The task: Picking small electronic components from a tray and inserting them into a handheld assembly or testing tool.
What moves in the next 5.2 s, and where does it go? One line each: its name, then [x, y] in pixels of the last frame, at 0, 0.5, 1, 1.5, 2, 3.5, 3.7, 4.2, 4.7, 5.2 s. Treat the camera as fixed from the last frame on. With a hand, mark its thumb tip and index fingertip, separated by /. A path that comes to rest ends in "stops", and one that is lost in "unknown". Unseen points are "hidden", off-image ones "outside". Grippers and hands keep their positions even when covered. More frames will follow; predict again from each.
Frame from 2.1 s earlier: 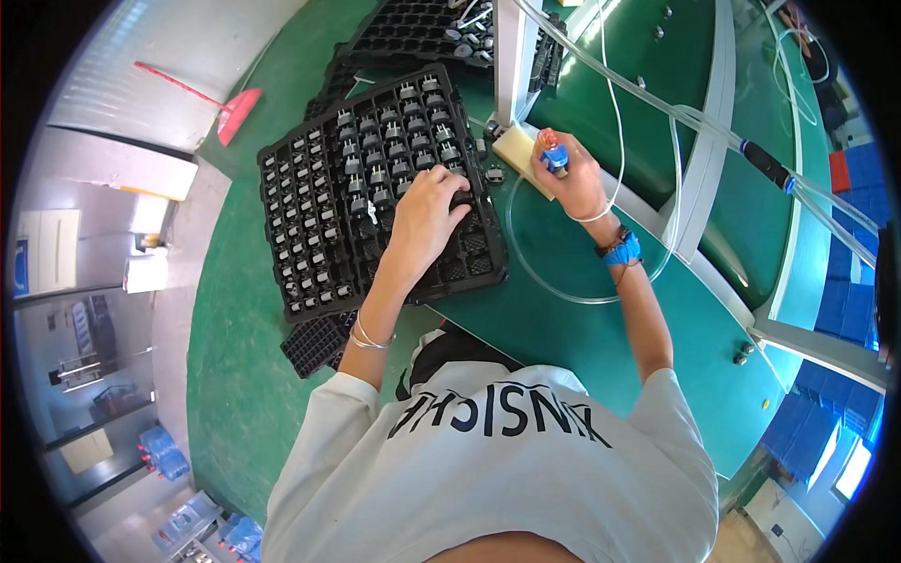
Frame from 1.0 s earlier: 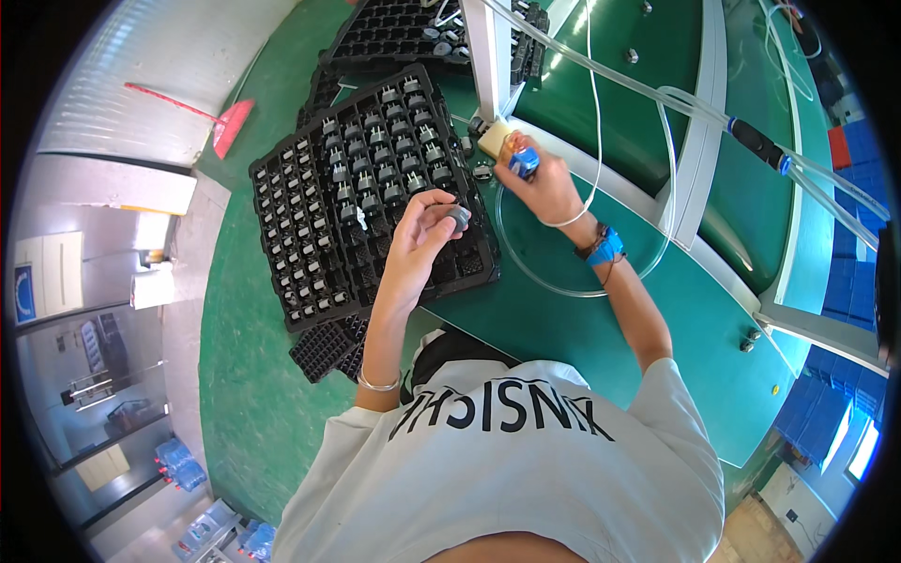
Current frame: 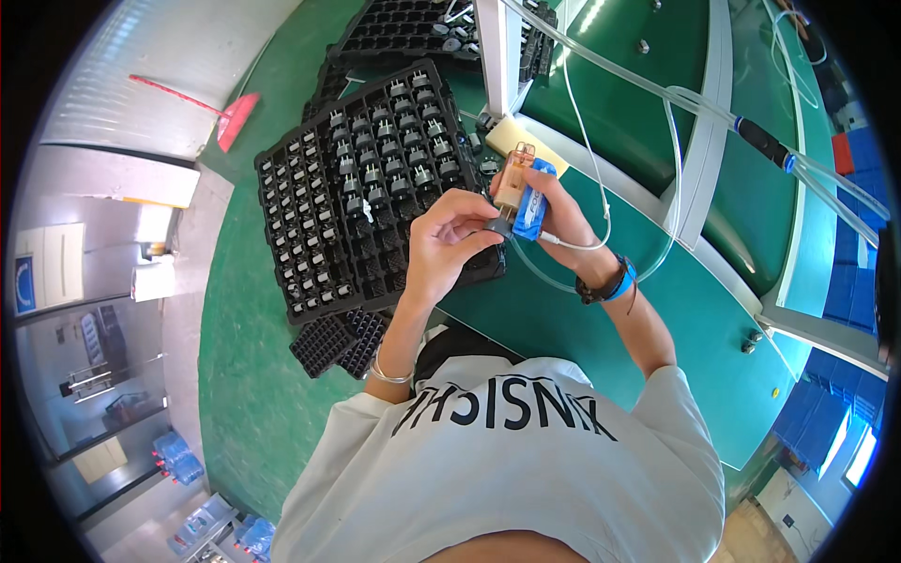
blue and orange handheld tester: [525, 194] [529, 200] [544, 143] [543, 144] [528, 198] [542, 142] [542, 142] [538, 142] [524, 173] [535, 183]
small gray two-pin plug: [498, 225] [501, 224] hidden hidden hidden [518, 204] stops
small gray two-pin plug: [448, 167] [448, 167] [447, 169] [448, 169] [465, 207] hidden hidden hidden hidden hidden
small gray two-pin plug: [422, 176] [422, 176] [422, 176] [422, 176] [422, 176] [420, 174] [426, 172] [435, 187] [456, 209] [509, 223]
left hand: [498, 237]/[493, 212] [501, 236]/[487, 211] [450, 179]/[448, 164] [444, 174]/[441, 163] [467, 212]/[458, 190] [422, 181]/[420, 167] [422, 179]/[419, 167] [432, 191]/[432, 177] [451, 208]/[453, 193] [499, 232]/[497, 210]
right hand: [529, 167]/[498, 172] [532, 181]/[510, 181] [531, 158]/[543, 124] [522, 156]/[543, 121] [516, 208]/[522, 179] [530, 153]/[541, 123] [527, 154]/[538, 126] [526, 150]/[536, 126] [513, 181]/[521, 156] [543, 158]/[513, 164]

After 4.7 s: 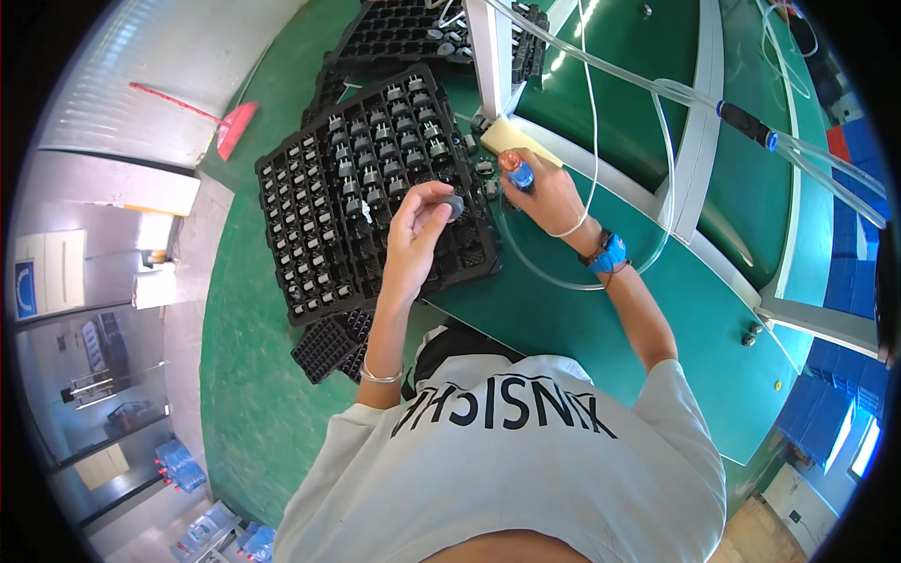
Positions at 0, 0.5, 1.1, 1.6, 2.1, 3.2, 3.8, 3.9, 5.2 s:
blue and orange handheld tester: [518, 172] [529, 180] [543, 203] [557, 158] [535, 142] [535, 143] [536, 142] [536, 142] [513, 165]
small gray two-pin plug: [452, 207] [503, 218] [513, 235] hidden hidden hidden hidden hidden hidden
small gray two-pin plug: [397, 187] [397, 187] [397, 187] [397, 187] hidden [394, 184] [396, 183] [397, 184] [444, 211]
left hand: [448, 207]/[449, 192] [494, 228]/[492, 206] [512, 247]/[507, 225] [495, 222]/[469, 178] [415, 194]/[411, 177] [397, 192]/[395, 182] [394, 188]/[390, 180] [391, 190]/[387, 179] [439, 213]/[437, 195]
right hand: [508, 180]/[515, 156] [536, 155]/[507, 163] [545, 185]/[512, 190] [553, 151]/[536, 149] [525, 146]/[532, 127] [522, 151]/[532, 128] [519, 151]/[531, 126] [521, 148]/[533, 128] [499, 177]/[506, 156]

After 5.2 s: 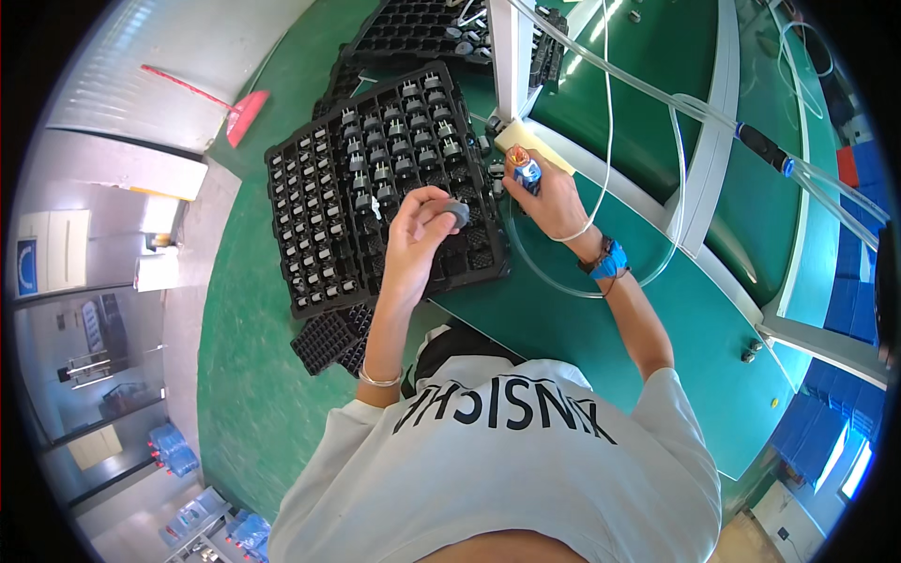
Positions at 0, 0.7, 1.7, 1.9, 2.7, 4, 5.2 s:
blue and orange handheld tester: [525, 169] [537, 191] [537, 206] [535, 209] [578, 151] [546, 148] [557, 154]
small gray two-pin plug: [455, 213] [509, 227] [511, 242] [509, 241] hidden hidden hidden
small gray two-pin plug: [363, 203] [363, 203] [363, 203] [363, 203] hidden [373, 203] [393, 209]
left hand: [450, 214]/[448, 196] [506, 238]/[501, 215] [509, 251]/[504, 230] [506, 250]/[502, 229] [379, 209]/[372, 191] [368, 207]/[368, 194] [387, 213]/[389, 198]
right hand: [511, 181]/[519, 160] [541, 166]/[509, 173] [537, 189]/[512, 193] [536, 189]/[510, 195] [565, 154]/[564, 138] [532, 154]/[544, 131] [535, 161]/[547, 142]

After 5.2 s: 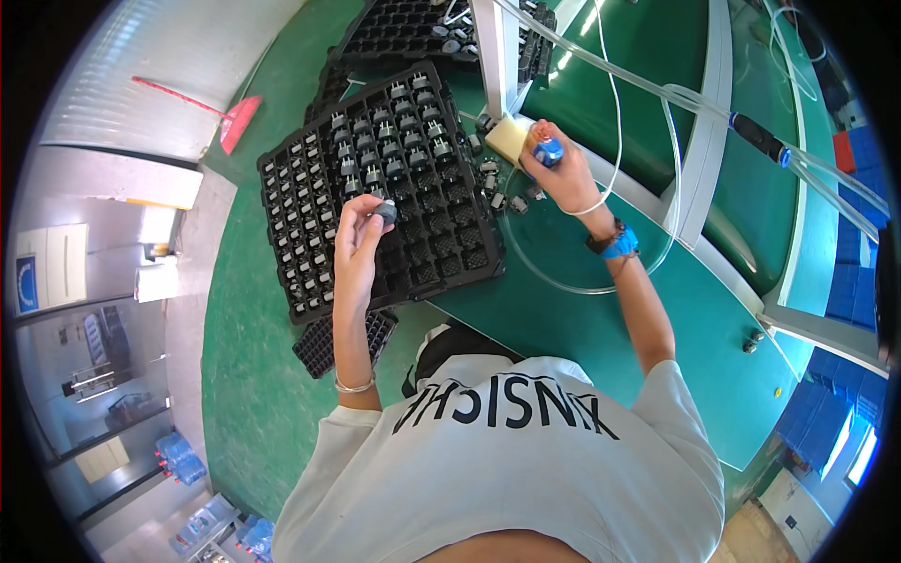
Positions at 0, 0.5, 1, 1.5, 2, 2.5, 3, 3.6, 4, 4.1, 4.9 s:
blue and orange handheld tester: [548, 149] [548, 220] [540, 204] [539, 213] [550, 145] [541, 142] [538, 142] [558, 152] [581, 192] stops
yellow sponge block: [511, 142] [511, 142] [511, 142] [511, 142] [511, 142] [511, 142] [511, 142] [511, 142] [531, 166] stops
small gray two-pin plug: [384, 213] [470, 230] [511, 239] [507, 252] hidden hidden hidden hidden hidden hidden hidden
small gray two-pin plug: [377, 193] [377, 193] [377, 193] [377, 193] [377, 193] [373, 195] [375, 202] [430, 220] hidden hidden hidden
left hand: [378, 216]/[380, 201] [470, 242]/[463, 214] [507, 249]/[507, 225] [515, 262]/[502, 230] [376, 202]/[372, 187] [373, 201]/[372, 188] [368, 207]/[367, 196] [418, 209]/[433, 204] [514, 190]/[525, 148] [508, 193]/[526, 151] [509, 204]/[531, 171]
right hand: [526, 157]/[537, 138] [543, 235]/[539, 206] [543, 173]/[511, 186] [539, 189]/[507, 200] [535, 152]/[542, 126] [523, 156]/[537, 121] [522, 169]/[536, 128] [538, 159]/[555, 133] [565, 194]/[565, 178] [566, 201]/[566, 183] [565, 202]/[571, 180]

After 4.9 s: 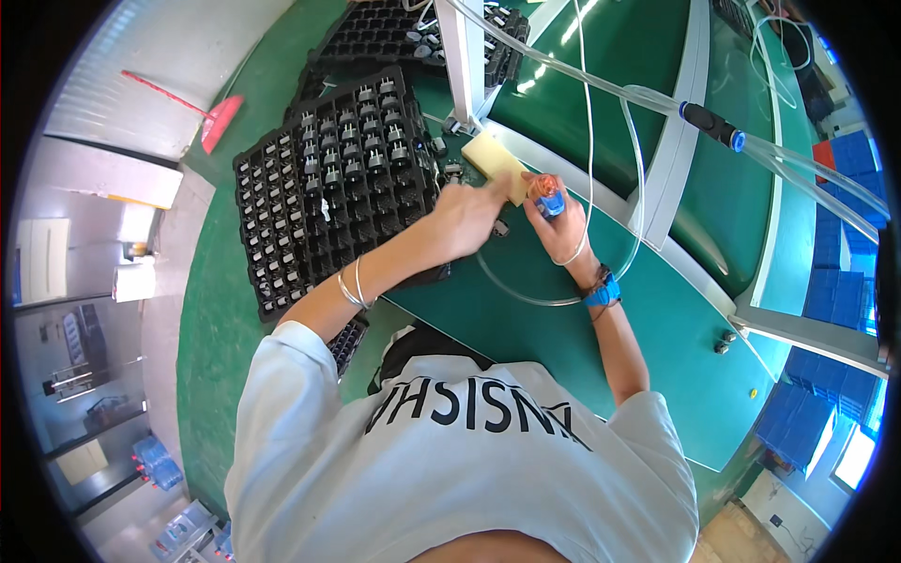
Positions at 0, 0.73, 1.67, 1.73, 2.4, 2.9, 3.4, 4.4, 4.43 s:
blue and orange handheld tester: [549, 197] [521, 156] stops
small gray two-pin plug: hidden [410, 250] [435, 254] [434, 254] [446, 258] [453, 260] [458, 263] [467, 269] [466, 269]
left hand: [473, 205]/[497, 172] [418, 248]/[425, 240] [446, 259]/[450, 242] [445, 259]/[449, 243] [453, 264]/[457, 249] [459, 266]/[462, 251] unknown
right hand: [529, 203]/[536, 181] [504, 160]/[518, 136] [490, 173]/[510, 139] [489, 174]/[509, 139] [487, 186]/[504, 140] [487, 190]/[502, 143] [485, 183]/[505, 146] [483, 173]/[512, 144] [483, 173]/[512, 144]

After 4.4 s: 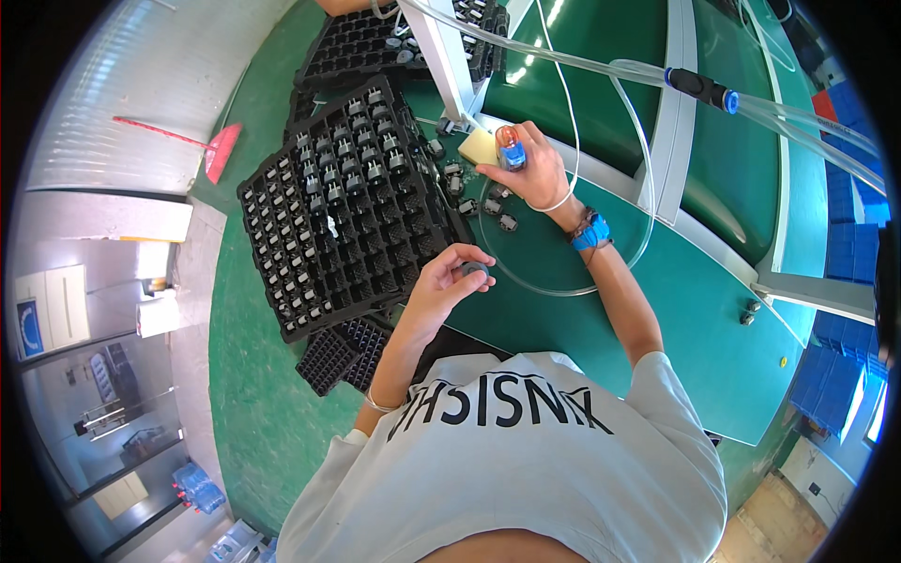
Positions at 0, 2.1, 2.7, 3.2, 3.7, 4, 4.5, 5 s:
blue and orange handheld tester: [511, 151] [511, 150] [520, 148] [525, 152] [605, 69] [603, 63] [510, 153] [497, 210]
small gray two-pin plug: [474, 270] hidden hidden hidden [412, 291] [425, 275] [438, 236] [469, 252]
right hand: [482, 170]/[507, 137] [483, 172]/[505, 137] [492, 166]/[513, 127] [501, 156]/[511, 137] [585, 67]/[602, 62] [585, 61]/[603, 55] [513, 115]/[496, 126] [495, 181]/[470, 192]

